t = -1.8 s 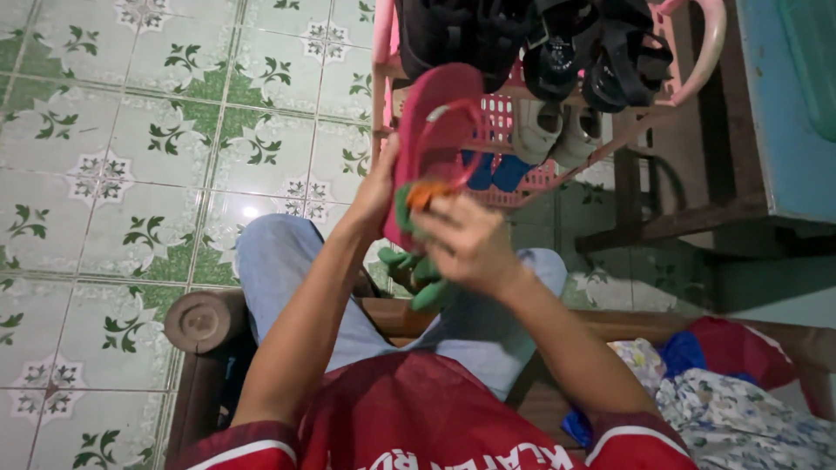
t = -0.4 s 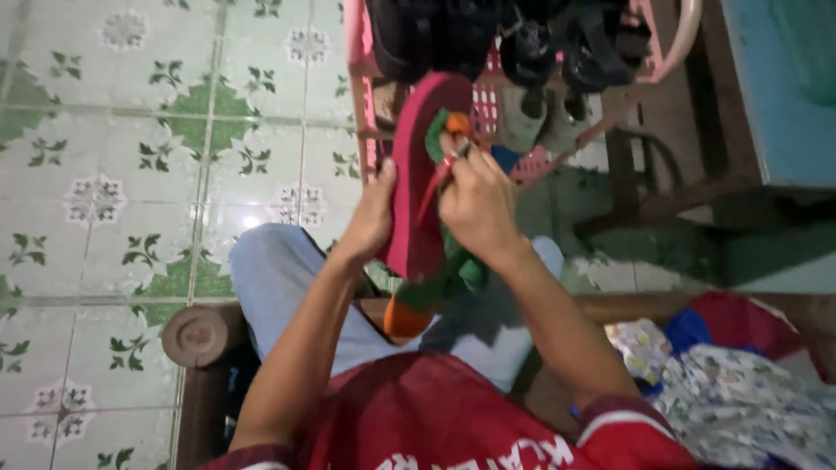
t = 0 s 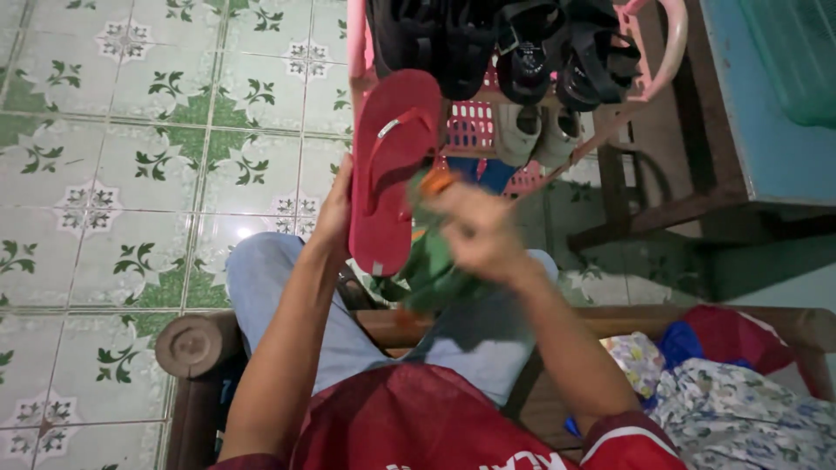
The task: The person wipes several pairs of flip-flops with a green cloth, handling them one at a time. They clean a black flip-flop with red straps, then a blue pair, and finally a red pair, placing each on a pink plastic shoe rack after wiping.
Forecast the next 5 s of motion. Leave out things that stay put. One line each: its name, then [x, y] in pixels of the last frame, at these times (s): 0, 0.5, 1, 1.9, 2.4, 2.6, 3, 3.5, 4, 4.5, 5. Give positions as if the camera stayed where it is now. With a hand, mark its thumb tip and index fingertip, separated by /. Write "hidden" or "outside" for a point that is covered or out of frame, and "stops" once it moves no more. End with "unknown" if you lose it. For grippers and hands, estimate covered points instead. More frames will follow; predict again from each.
red flip-flop: [391, 172] [400, 183] [400, 191] [397, 199] [401, 223] [399, 216] [399, 210] [406, 210] [404, 211] [399, 210] [400, 185]
green cloth with orange trim: [434, 255] [436, 212] [447, 245] [440, 238] [465, 232] [457, 218] [469, 215] [443, 219] [443, 225] [433, 232] [398, 248]
left hand: [346, 157]/[388, 156] [356, 166]/[391, 160] [358, 170]/[396, 168] [356, 174]/[393, 173] [368, 190]/[404, 195] [370, 190]/[404, 197] [366, 183]/[396, 194] [381, 181]/[413, 196] [379, 184]/[412, 199] [377, 184]/[408, 201] [360, 174]/[396, 181]
right hand: [447, 221]/[432, 197] [443, 204]/[421, 172] [452, 196]/[430, 169] [450, 230]/[444, 215] [464, 172]/[448, 142] [458, 168]/[441, 139] [478, 162]/[462, 135] [430, 184]/[429, 167] [424, 195]/[416, 176] [409, 200]/[399, 183] [393, 245]/[384, 224]

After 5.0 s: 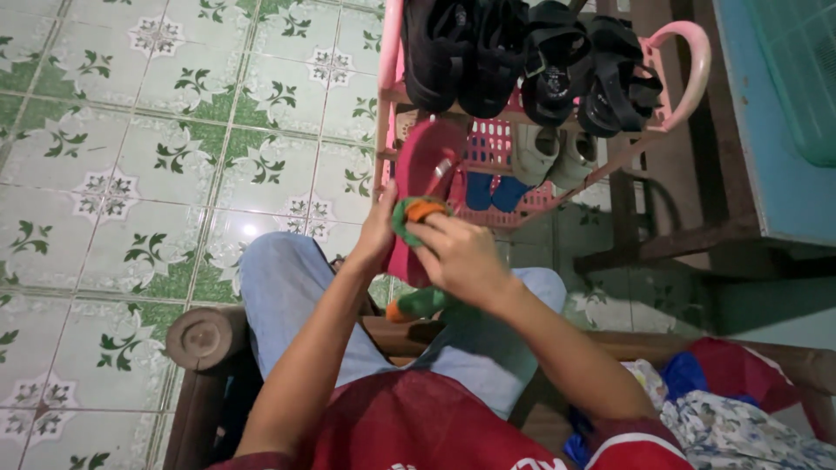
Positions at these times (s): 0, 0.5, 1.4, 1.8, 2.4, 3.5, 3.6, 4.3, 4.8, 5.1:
red flip-flop: [423, 193] [406, 174] [371, 180] [410, 225] [414, 234] hidden hidden hidden hidden hidden
green cloth with orange trim: [421, 255] [406, 284] [385, 273] [440, 255] [435, 204] [438, 169] [460, 167] outside outside [833, 153]
left hand: [386, 180]/[420, 189] [367, 168]/[402, 170] [341, 179]/[385, 168] [383, 219]/[413, 220] [408, 255]/[401, 266] [428, 235]/[433, 225] [435, 259]/[448, 249] [603, 191]/[608, 198] [594, 198]/[589, 187] [567, 198]/[563, 191]
right hand: [416, 251]/[409, 230] [421, 273]/[407, 255] [420, 247]/[410, 229] [428, 233]/[438, 223] [432, 225]/[441, 224] [466, 228]/[478, 226] [494, 215]/[505, 216] [642, 248]/[650, 235] [751, 174]/[794, 184] [675, 187]/[710, 179]

